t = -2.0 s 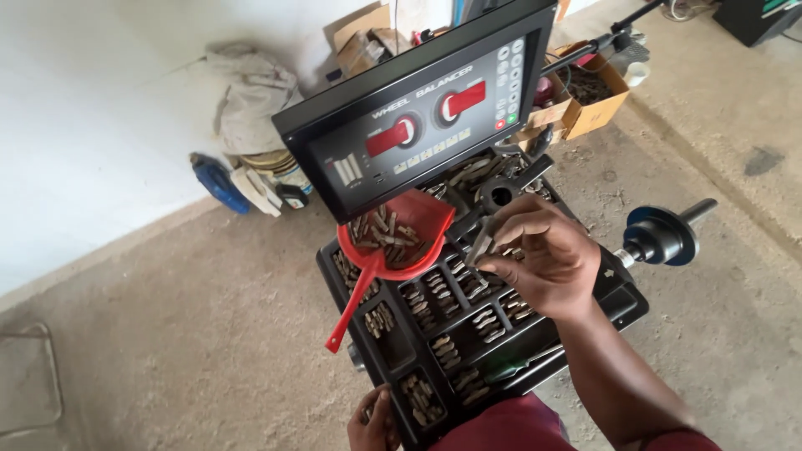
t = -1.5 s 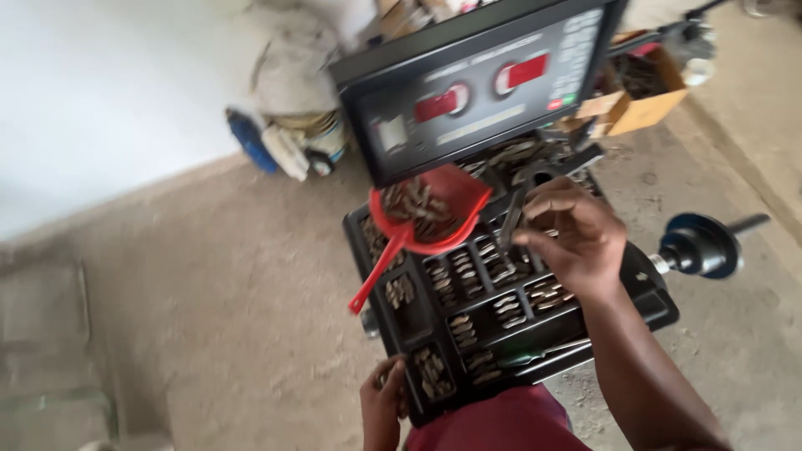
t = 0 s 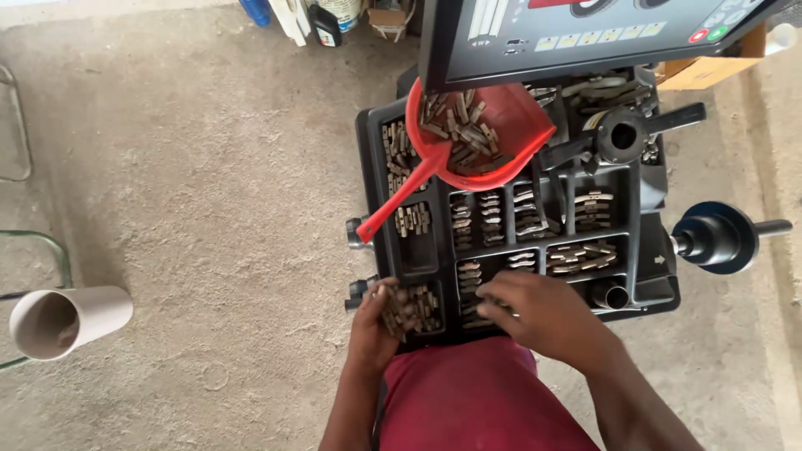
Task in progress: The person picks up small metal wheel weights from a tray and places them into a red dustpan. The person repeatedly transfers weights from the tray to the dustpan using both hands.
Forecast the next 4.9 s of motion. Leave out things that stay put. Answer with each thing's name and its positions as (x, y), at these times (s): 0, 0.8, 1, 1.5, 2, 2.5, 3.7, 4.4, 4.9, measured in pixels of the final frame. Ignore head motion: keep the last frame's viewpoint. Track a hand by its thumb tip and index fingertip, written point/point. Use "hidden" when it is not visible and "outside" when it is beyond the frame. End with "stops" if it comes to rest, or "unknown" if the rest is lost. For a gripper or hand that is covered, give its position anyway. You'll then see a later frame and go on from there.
handful of metal wheel weights: (396, 313) (378, 295) (377, 296) (373, 291) (428, 288) (419, 311) (365, 316) (368, 321) (380, 318)
grey clip-on wheel weight: hidden hidden hidden (467, 154) (494, 257) (439, 296) hidden hidden hidden
left hand: (381, 290)/(392, 281) (394, 281)/(399, 293) (393, 283)/(398, 290) (392, 278)/(398, 286) (462, 280)/(471, 273) (443, 308)/(446, 311) (378, 307)/(382, 310) (385, 311)/(387, 314) (397, 312)/(386, 317)
right hand: (486, 306)/(483, 291) (465, 162)/(452, 151) (460, 155)/(442, 139) (474, 162)/(475, 142) (501, 260)/(508, 253) (454, 310)/(448, 296) (410, 264)/(396, 256) (442, 223)/(440, 218) (461, 154)/(467, 144)

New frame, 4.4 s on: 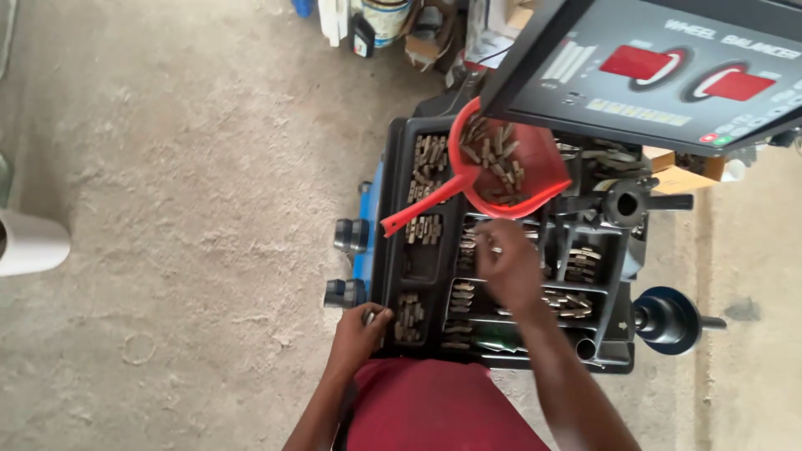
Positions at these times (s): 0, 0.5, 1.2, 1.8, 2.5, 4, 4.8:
long metal wheel weight: hidden hidden (561, 239) (726, 249) (557, 181) hidden hidden
long grey wheel weight: hidden hidden hidden hidden hidden (522, 218) (499, 273)
left hand: (390, 311)/(389, 315) (399, 316)/(385, 319) (401, 320)/(378, 312) (397, 316)/(375, 310) (398, 317)/(376, 310) (400, 318)/(378, 310) (400, 312)/(377, 303)
right hand: (479, 236)/(478, 232) (504, 183)/(513, 175) (572, 245)/(577, 225) (726, 275)/(763, 240) (558, 186)/(561, 172) (528, 226)/(535, 197) (503, 291)/(523, 290)

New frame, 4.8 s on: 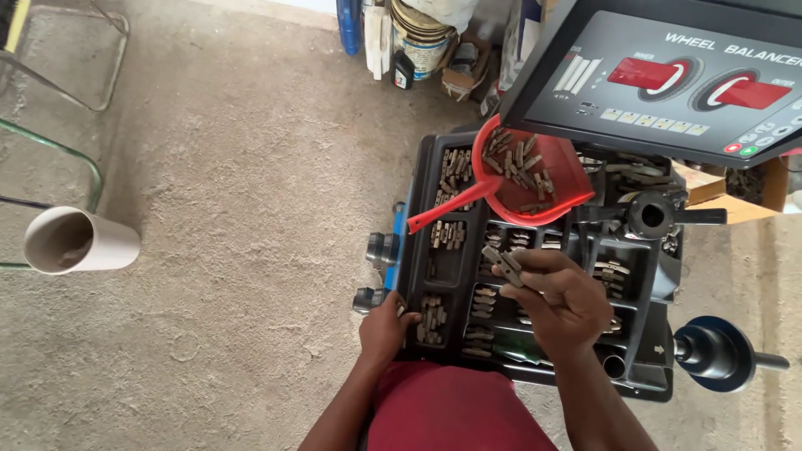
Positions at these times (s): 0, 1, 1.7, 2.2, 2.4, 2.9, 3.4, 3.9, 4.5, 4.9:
long grey wheel weight: (503, 264) (490, 286) (533, 244) hidden hidden hidden hidden hidden hidden hidden
brownish metal wheel weight: hidden hidden hidden hidden hidden hidden (551, 222) (559, 259) (457, 265) (438, 268)
right hand: (505, 282)/(525, 282) (498, 303)/(524, 307) (531, 246)/(541, 244) (568, 186)/(572, 183) (552, 195)/(542, 175) (544, 192)/(550, 174) (561, 228)/(559, 211) (571, 273)/(579, 252) (457, 274)/(462, 262) (443, 271)/(446, 272)

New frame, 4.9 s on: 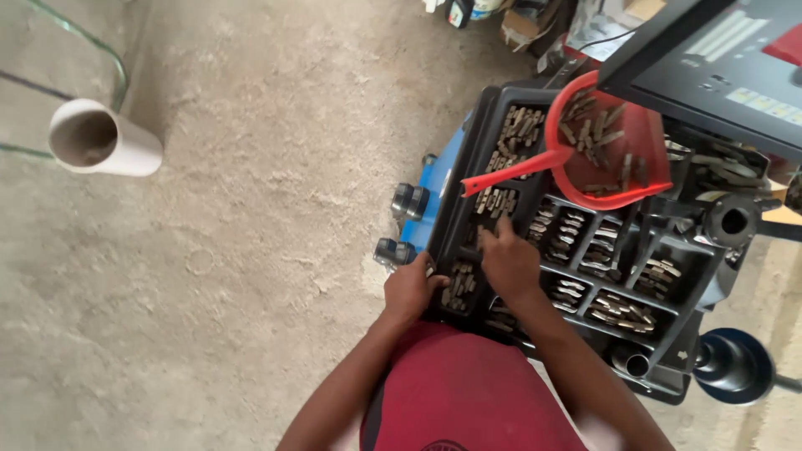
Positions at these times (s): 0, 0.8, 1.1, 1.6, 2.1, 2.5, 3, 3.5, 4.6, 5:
small metal wheel weight: hidden hidden hidden hidden hidden (624, 159) (515, 218) hidden hidden hidden
right hand: (485, 241)/(488, 242) (482, 242)/(479, 246) (503, 230)/(503, 229) (611, 161)/(622, 150) (601, 161)/(613, 154) (610, 163)/(618, 155) (513, 230)/(519, 211) (495, 213)/(506, 199) (593, 154)/(603, 123) (587, 156)/(601, 125)

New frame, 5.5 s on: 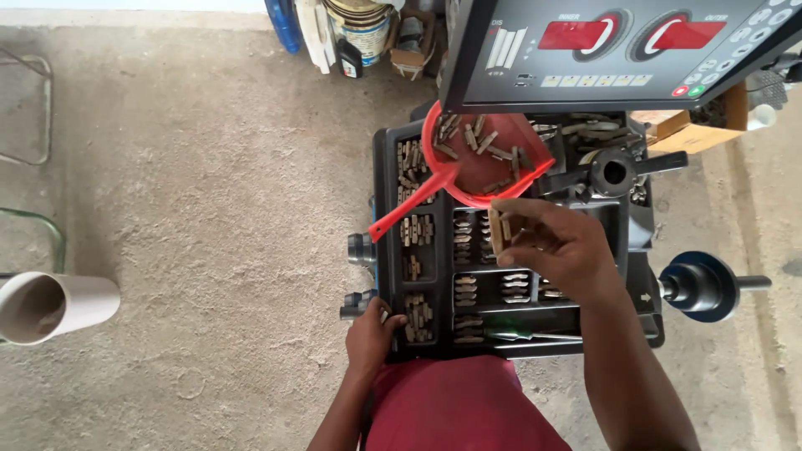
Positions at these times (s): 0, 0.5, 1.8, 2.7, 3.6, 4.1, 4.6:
handful of metal wheel weights: (385, 316) (394, 314) (365, 319) (362, 328) (371, 321) (367, 327) (381, 316)
tan metal wheel weight: (497, 232) (438, 298) hidden hidden hidden hidden hidden
dark metal wheel weight: hidden hidden hidden hidden (488, 209) (495, 190) (431, 270)
left hand: (405, 318)/(384, 312) (412, 306)/(411, 308) (383, 308)/(389, 308) (378, 317)/(386, 317) (386, 310)/(394, 313) (384, 315)/(392, 317) (396, 307)/(399, 309)
right hand: (504, 258)/(503, 207) (441, 312)/(437, 284) (422, 270)/(423, 271) (437, 231)/(439, 228) (502, 212)/(496, 213) (505, 189)/(502, 190) (437, 273)/(434, 262)

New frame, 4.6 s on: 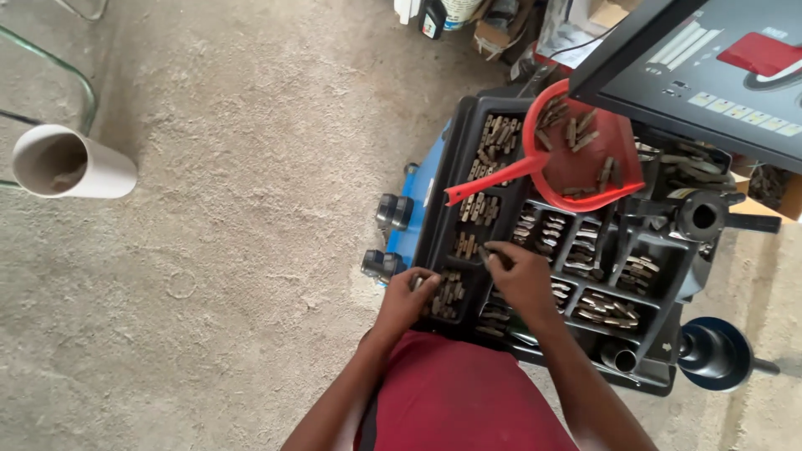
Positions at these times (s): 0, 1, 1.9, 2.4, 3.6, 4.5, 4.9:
handful of metal wheel weights: (419, 282) (411, 280) (405, 292) (406, 291) (410, 293) (414, 288) (409, 291)
brownish clip-on wheel weight: hidden hidden hidden hidden (619, 231) (490, 248) (448, 243)
left hand: (436, 278)/(437, 281) (432, 275)/(431, 279) (423, 294)/(412, 293) (425, 296)/(409, 290) (427, 299)/(412, 294) (427, 294)/(413, 286) (425, 296)/(409, 287)
right hand: (491, 258)/(489, 247) (491, 249)/(494, 245) (593, 167)/(596, 160) (572, 159)/(572, 146) (628, 239)/(645, 216) (493, 257)/(497, 245) (450, 240)/(455, 237)

